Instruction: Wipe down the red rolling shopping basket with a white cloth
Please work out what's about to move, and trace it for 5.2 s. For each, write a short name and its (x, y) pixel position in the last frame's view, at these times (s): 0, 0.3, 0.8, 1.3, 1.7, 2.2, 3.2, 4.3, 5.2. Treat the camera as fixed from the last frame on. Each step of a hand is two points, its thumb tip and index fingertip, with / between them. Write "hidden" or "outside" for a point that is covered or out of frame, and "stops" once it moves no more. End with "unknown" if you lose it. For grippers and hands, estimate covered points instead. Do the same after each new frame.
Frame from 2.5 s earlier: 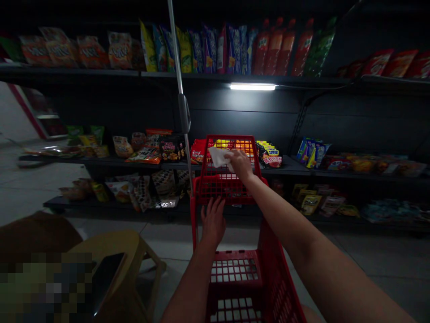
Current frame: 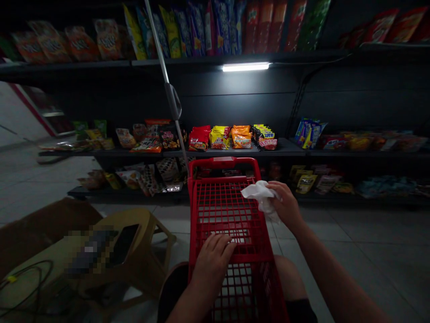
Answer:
white cloth: (261, 196) (246, 210) (245, 229) (233, 172) (219, 187) (223, 184) (210, 197) (226, 190) (250, 188)
right hand: (270, 198)/(264, 188) (229, 214)/(219, 211) (257, 232)/(249, 237) (243, 179)/(238, 175) (212, 199)/(205, 194) (216, 193)/(211, 189) (212, 203)/(206, 201) (241, 194)/(230, 189) (256, 178)/(255, 176)

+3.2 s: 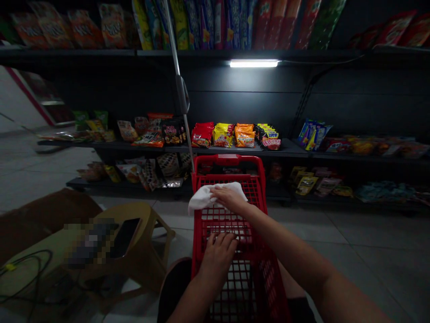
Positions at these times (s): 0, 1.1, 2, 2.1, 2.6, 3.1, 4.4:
white cloth: (214, 195) (233, 188) (257, 187) (271, 205) (224, 214) (220, 198) (222, 209)
right hand: (216, 201)/(210, 198) (248, 193)/(237, 188) (264, 178)/(263, 176) (256, 185)/(254, 183) (221, 223)/(215, 216) (220, 192)/(214, 189) (229, 214)/(221, 213)

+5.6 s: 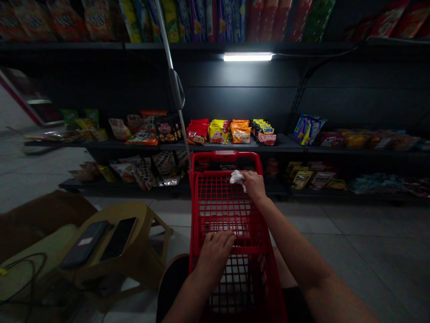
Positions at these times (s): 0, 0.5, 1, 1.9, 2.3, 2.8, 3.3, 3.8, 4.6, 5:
white cloth: (237, 179) (241, 206) (242, 203) (201, 214) (246, 210) (225, 226) (200, 235) (253, 234) (224, 233) (247, 232)
left hand: (227, 246)/(235, 237) (227, 246)/(235, 237) (227, 246)/(235, 238) (228, 249)/(234, 243) (229, 254)/(234, 248) (225, 257)/(232, 248) stops
right hand: (243, 180)/(240, 174) (248, 215)/(242, 210) (247, 215)/(241, 209) (205, 228)/(199, 223) (251, 222)/(243, 217) (236, 239)/(225, 238) (204, 240)/(194, 233) (260, 247)/(253, 246) (232, 245)/(225, 245) (261, 247)/(251, 247)

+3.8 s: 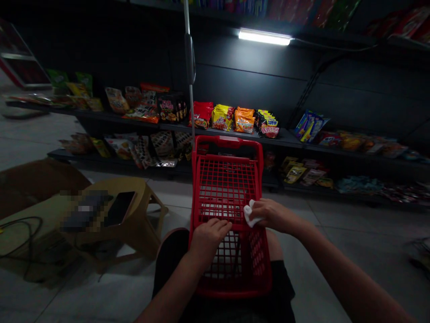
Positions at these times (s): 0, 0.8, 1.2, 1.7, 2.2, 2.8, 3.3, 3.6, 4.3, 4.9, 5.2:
white cloth: (251, 213) (225, 209) (245, 211) (241, 204) (229, 214) (238, 178) (226, 211) (226, 192) (246, 169) (247, 183) (251, 161)
right hand: (256, 224)/(250, 223) (232, 220)/(225, 220) (257, 224)/(248, 224) (254, 207)/(244, 198) (224, 212)/(222, 202) (240, 180)/(235, 172) (234, 218)/(227, 211) (228, 201)/(227, 186) (249, 172)/(244, 167) (253, 184)/(249, 185) (255, 163)/(254, 163)

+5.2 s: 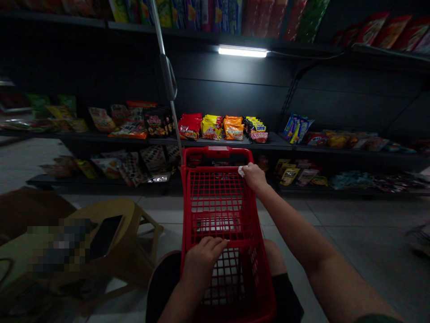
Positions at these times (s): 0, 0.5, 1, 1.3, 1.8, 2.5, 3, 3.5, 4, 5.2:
white cloth: (242, 170) (247, 232) (241, 170) (231, 211) (214, 173) (186, 204) (187, 203) (193, 170) (242, 166) (197, 231)
right hand: (245, 172)/(245, 173) (255, 242)/(249, 235) (244, 171)/(243, 169) (234, 221)/(229, 215) (217, 176)/(213, 172) (190, 206)/(188, 207) (190, 209)/(187, 207) (197, 175)/(190, 171) (246, 171)/(243, 168) (203, 238)/(195, 235)

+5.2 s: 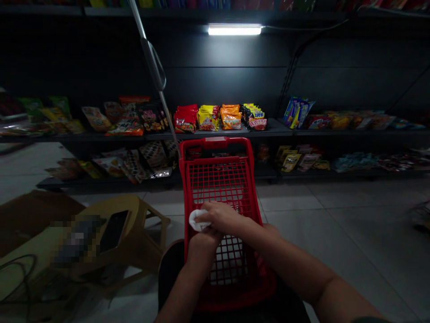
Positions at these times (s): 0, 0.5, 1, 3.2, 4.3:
white cloth: (198, 220) (243, 177) (233, 224) (236, 141) (258, 221)
right hand: (204, 225)/(196, 223) (248, 181)/(242, 179) (240, 227)/(232, 224) (242, 141)/(237, 138) (264, 226)/(255, 221)

